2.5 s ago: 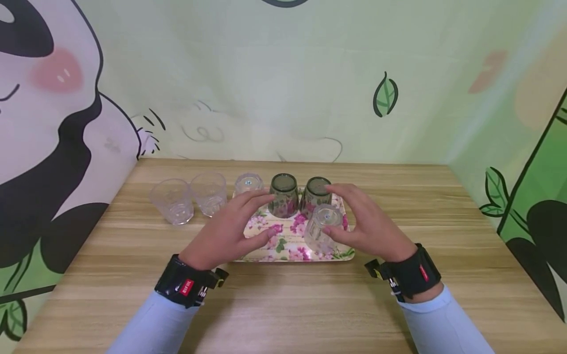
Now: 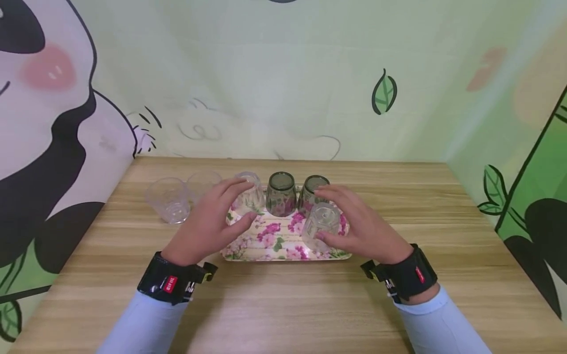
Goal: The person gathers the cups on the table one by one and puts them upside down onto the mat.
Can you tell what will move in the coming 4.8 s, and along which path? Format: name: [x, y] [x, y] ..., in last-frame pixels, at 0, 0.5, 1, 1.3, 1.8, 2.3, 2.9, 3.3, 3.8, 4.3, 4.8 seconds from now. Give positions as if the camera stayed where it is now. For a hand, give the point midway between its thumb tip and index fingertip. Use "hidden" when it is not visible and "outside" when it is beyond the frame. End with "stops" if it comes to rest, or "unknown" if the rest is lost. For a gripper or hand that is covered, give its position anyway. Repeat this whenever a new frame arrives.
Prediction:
left hand: [255, 198] [241, 190] [223, 183] [218, 182] [213, 179] [218, 180] [220, 181] [220, 182] [221, 184] [221, 185] [222, 192]

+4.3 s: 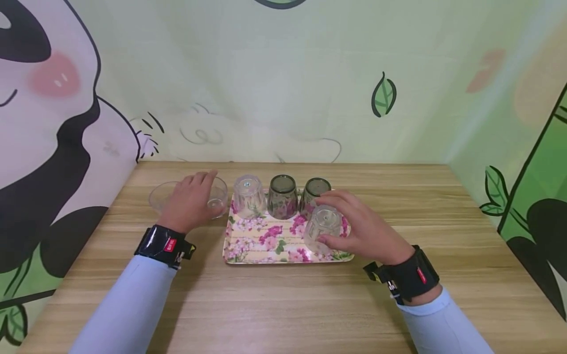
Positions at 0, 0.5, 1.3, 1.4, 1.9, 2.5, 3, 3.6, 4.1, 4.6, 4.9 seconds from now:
clear faceted glass cup: [211, 197] [209, 197] [206, 196] [206, 197] [204, 195] [204, 193] [206, 187] [220, 185] [239, 192] [255, 200] [261, 203]
left hand: [223, 188] [224, 195] [222, 197] [221, 196] [218, 192] [211, 191] [208, 183] [219, 186] [232, 193] [246, 203] [251, 206]

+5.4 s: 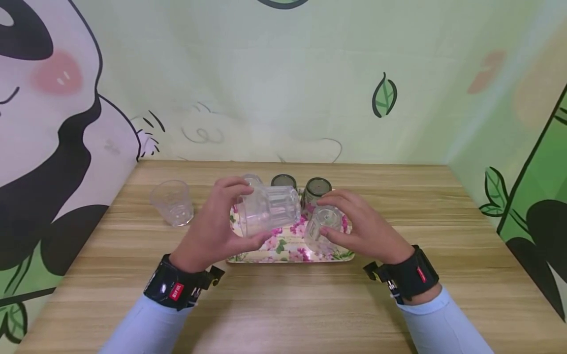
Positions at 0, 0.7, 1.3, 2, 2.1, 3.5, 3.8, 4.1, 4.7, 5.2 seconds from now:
clear faceted glass cup: [269, 209] [278, 220] [285, 226] [289, 229] [288, 230] [287, 229] [295, 232] [299, 233] [296, 231] [290, 229]
left hand: [260, 211] [268, 220] [273, 226] [275, 229] [275, 229] [273, 222] [266, 218] [264, 219] [259, 215] [260, 213]
right hand: [312, 215] [309, 216] [304, 222] [302, 224] [302, 224] [301, 226] [300, 225] [301, 225] [292, 220] [281, 216]

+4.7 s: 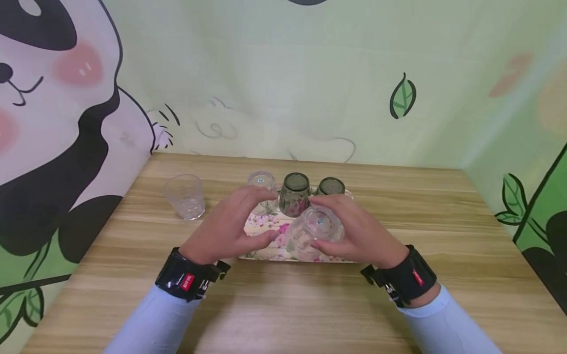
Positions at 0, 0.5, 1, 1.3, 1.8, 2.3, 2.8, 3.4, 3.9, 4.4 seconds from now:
clear faceted glass cup: [311, 231] [305, 228] [298, 226] stops
right hand: [306, 219] [295, 215] [287, 214] [286, 214] [284, 217] [284, 216] [290, 212] [302, 211] [309, 211] [312, 215]

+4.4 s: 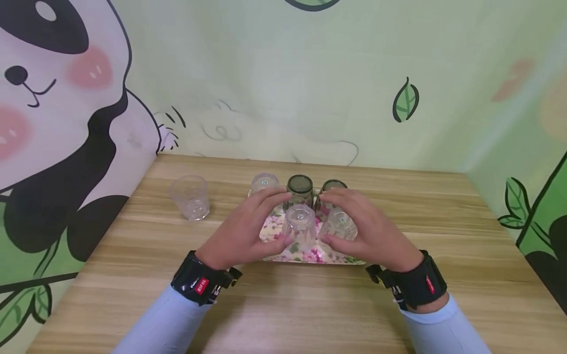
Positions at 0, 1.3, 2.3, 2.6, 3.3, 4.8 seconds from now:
left hand: [288, 214] [290, 216] [265, 198] [242, 186] [226, 181] [210, 182]

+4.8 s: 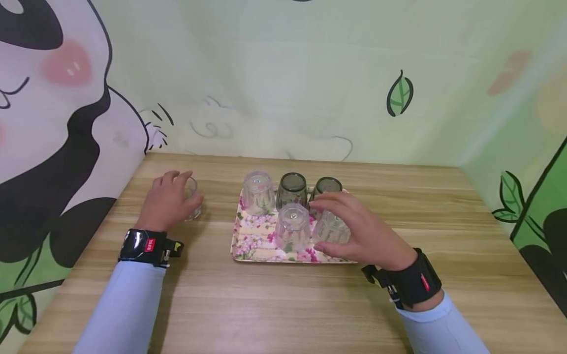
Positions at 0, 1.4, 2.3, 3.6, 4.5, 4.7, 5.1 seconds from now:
clear faceted glass cup: [183, 199] [181, 193] [205, 185] [257, 206] [274, 223] [278, 226] [282, 232]
left hand: [200, 182] [193, 185] [201, 178] [248, 199] [264, 214] [267, 218] [270, 225]
right hand: [309, 222] [311, 221] [312, 220] [311, 218] [307, 223] [303, 227] [299, 231]

